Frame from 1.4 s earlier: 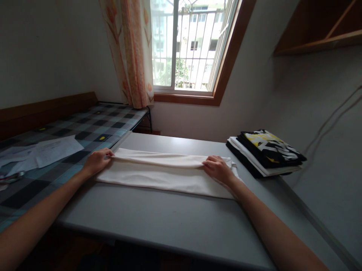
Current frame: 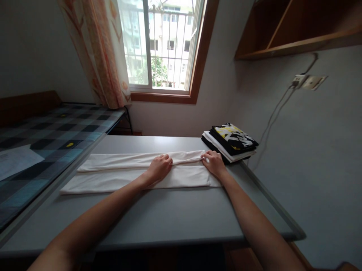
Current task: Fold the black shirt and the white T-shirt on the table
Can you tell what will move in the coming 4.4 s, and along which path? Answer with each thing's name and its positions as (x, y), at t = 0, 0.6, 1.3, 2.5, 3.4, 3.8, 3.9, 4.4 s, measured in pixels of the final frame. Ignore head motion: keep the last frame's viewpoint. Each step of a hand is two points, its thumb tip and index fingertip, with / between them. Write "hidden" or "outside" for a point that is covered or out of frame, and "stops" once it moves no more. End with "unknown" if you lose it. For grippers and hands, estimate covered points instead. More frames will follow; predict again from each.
left hand: (170, 164)/(171, 165) (164, 164)/(164, 167) (83, 164)/(89, 162) (86, 174)/(90, 173) (81, 176)/(86, 174) (79, 175)/(84, 172) (80, 176)/(84, 173) (90, 177)/(94, 177)
right hand: (203, 159)/(201, 158) (207, 162)/(205, 162) (209, 162)/(207, 163) (194, 162)/(191, 160) (211, 162)/(211, 164) (212, 165)/(210, 166) (212, 166)/(210, 167) (184, 172)/(181, 171)

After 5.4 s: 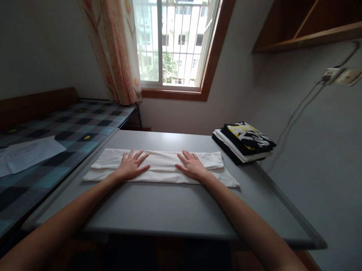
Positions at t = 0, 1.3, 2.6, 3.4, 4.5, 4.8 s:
white T-shirt: (162, 166) (164, 163) (163, 163) (177, 163) stops
left hand: (149, 166)/(149, 154) (143, 156)/(143, 148) (110, 152)/(101, 150) (153, 159)/(156, 153) (157, 160)/(160, 157) (160, 161)/(162, 159)
right hand: (176, 165)/(177, 155) (193, 161)/(195, 154) (205, 163)/(204, 156) stops

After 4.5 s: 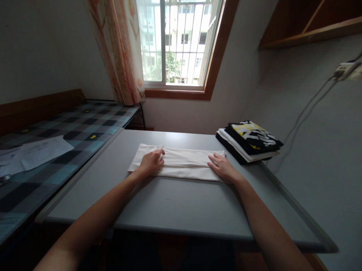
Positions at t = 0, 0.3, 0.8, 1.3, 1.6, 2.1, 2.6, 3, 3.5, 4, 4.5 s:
white T-shirt: (181, 163) (181, 162) (181, 162) (176, 156) (176, 156) (176, 156) (176, 156) (176, 156) (178, 157) (180, 156) (181, 156)
left hand: (161, 159)/(163, 156) (164, 160)/(166, 157) (168, 162)/(165, 150) (163, 156)/(160, 145) (161, 153)/(160, 146) (161, 157)/(161, 149) (166, 166)/(160, 167) (159, 166)/(161, 166) (158, 165)/(163, 165) (166, 166)/(168, 158) (165, 167)/(161, 164)
right hand: (208, 163)/(208, 156) (208, 163)/(208, 156) (201, 162)/(202, 154) (195, 154)/(195, 148) (199, 152)/(202, 145) (211, 152)/(217, 155) (214, 151)/(216, 150) (212, 151)/(209, 150) (212, 154)/(211, 153) (216, 154)/(215, 153) (217, 154)/(216, 153)

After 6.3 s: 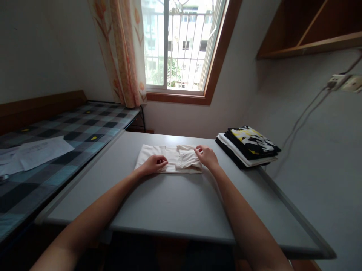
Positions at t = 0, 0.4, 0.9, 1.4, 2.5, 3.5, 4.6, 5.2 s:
left hand: (168, 163)/(166, 165) (176, 148)/(176, 149) (197, 147)/(191, 150) (191, 146)/(182, 148) (161, 150)/(161, 151) (142, 153)/(141, 151) (145, 155)/(144, 151) (161, 175)/(167, 162)
right hand: (194, 149)/(195, 151) (197, 169)/(193, 160) (197, 166)/(195, 167) (195, 168)/(191, 164) (175, 169)/(174, 168) (162, 162)/(165, 159) (167, 157)/(167, 152) (192, 154)/(196, 158)

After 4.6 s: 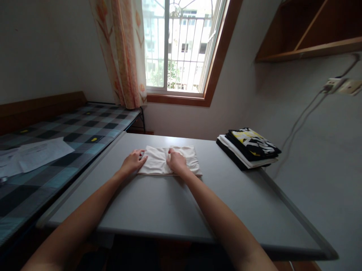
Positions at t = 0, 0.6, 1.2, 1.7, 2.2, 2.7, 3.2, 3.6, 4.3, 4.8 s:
white T-shirt: (169, 160) (171, 161) (171, 161) (173, 161) (172, 158) (164, 161) (165, 159) (163, 162) (167, 166) (177, 157)
left hand: (147, 157)/(145, 153) (164, 177)/(169, 164) (161, 174)/(169, 167) (161, 178)/(169, 167) (158, 162)/(161, 162) (156, 158)/(153, 152) (163, 148)/(162, 144) (174, 147)/(172, 147) (164, 169)/(163, 153) (169, 152)/(166, 149)
right hand: (169, 159)/(169, 154) (194, 156)/(198, 160) (193, 161)/(197, 164) (196, 157)/(198, 159) (181, 139)/(184, 136) (175, 162)/(175, 158) (174, 162)/(176, 153) (175, 164)/(175, 163) (179, 161)/(181, 155) (192, 156)/(195, 154)

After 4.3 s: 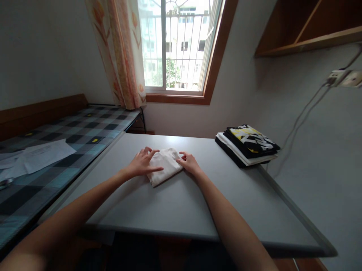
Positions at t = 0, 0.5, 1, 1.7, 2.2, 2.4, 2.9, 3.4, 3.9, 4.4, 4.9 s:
white T-shirt: (165, 165) (175, 156) (174, 155) (172, 156) (171, 156) (172, 156) (173, 157) (165, 151) (163, 151) (174, 158) (173, 153)
left hand: (161, 168)/(160, 152) (166, 151)/(163, 148) unknown
right hand: (177, 160)/(178, 154) (189, 155)/(193, 152) (187, 152)/(188, 149) (185, 156)/(188, 152) (178, 154)/(178, 147) (170, 158)/(175, 149) (179, 157)/(182, 152) (183, 153)/(182, 155) (175, 162)/(174, 154) (181, 155)/(180, 154) (189, 161)/(183, 155)

